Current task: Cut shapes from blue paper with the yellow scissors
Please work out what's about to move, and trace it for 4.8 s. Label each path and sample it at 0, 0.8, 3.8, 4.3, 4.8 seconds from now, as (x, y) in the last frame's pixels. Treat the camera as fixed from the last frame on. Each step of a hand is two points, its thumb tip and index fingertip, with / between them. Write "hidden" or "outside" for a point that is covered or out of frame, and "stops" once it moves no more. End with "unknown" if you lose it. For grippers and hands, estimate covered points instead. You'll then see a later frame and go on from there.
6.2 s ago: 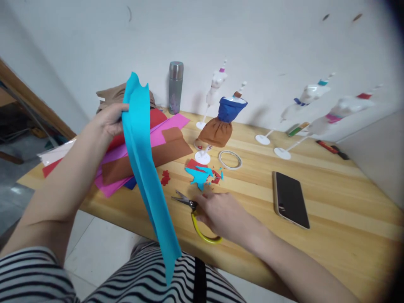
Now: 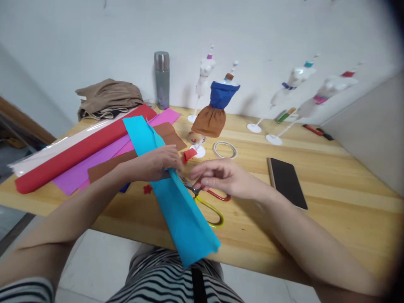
long blue paper sheet: hidden hidden (160, 172) (177, 173) (169, 168)
scissors with yellow and red handles: (203, 200) (270, 192) (220, 190) (244, 170) (251, 169)
right hand: (197, 185)/(193, 179) (257, 195)/(260, 183) (226, 186)/(206, 179) (227, 177)/(222, 160) (232, 172)/(227, 156)

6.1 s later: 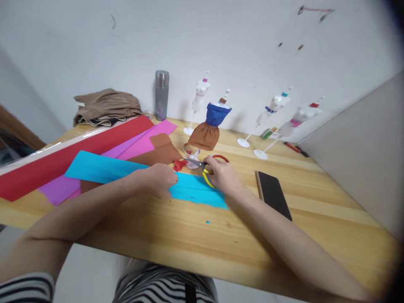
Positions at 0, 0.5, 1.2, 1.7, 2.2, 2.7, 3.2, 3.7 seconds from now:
long blue paper sheet: (144, 171) (145, 172) (145, 172) (144, 171) (144, 184) (147, 176) (146, 178) (148, 187)
scissors with yellow and red handles: (206, 167) (191, 161) (201, 165) (208, 166) (232, 179) (212, 222) (210, 216) (219, 183)
mini mannequin in blue top and brown skirt: (211, 126) (209, 125) (217, 124) (225, 125) stops
left hand: (167, 193)/(164, 191) (167, 195)/(164, 191) (167, 193)/(164, 190) (167, 194)/(165, 191) (166, 185)/(164, 184) (162, 203)/(162, 198) (161, 205)/(162, 201) unknown
right hand: (207, 170)/(200, 165) (192, 162)/(189, 156) (198, 164)/(197, 162) (204, 166)/(201, 163) (217, 179)/(220, 178) (207, 219)/(210, 222) (210, 213)/(206, 219) (205, 197)/(207, 183)

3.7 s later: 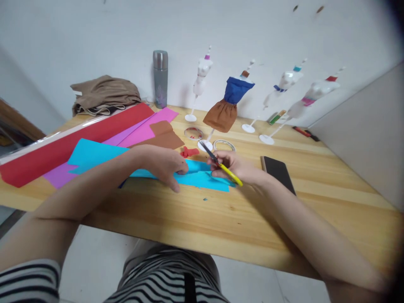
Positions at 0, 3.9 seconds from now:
long blue paper sheet: (148, 172) (167, 160)
scissors with yellow and red handles: (222, 166) (233, 161)
right hand: (207, 180)/(210, 166) (222, 171)/(220, 159)

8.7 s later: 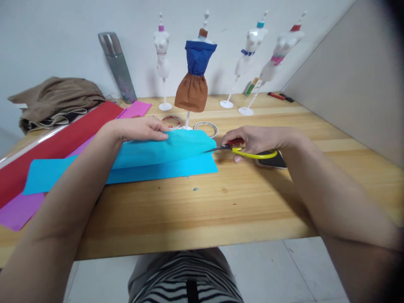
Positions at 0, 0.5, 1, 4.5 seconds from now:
left hand: (169, 140)/(169, 145) (172, 142)/(161, 145) (171, 142)/(158, 144) (171, 140)/(169, 146)

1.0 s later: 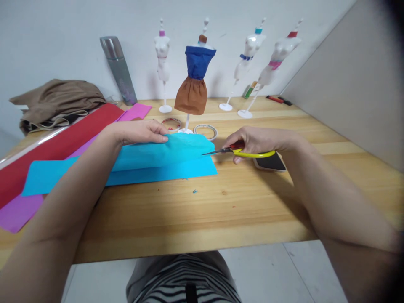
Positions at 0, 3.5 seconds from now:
left hand: (171, 144)/(158, 146) (171, 142)/(169, 148)

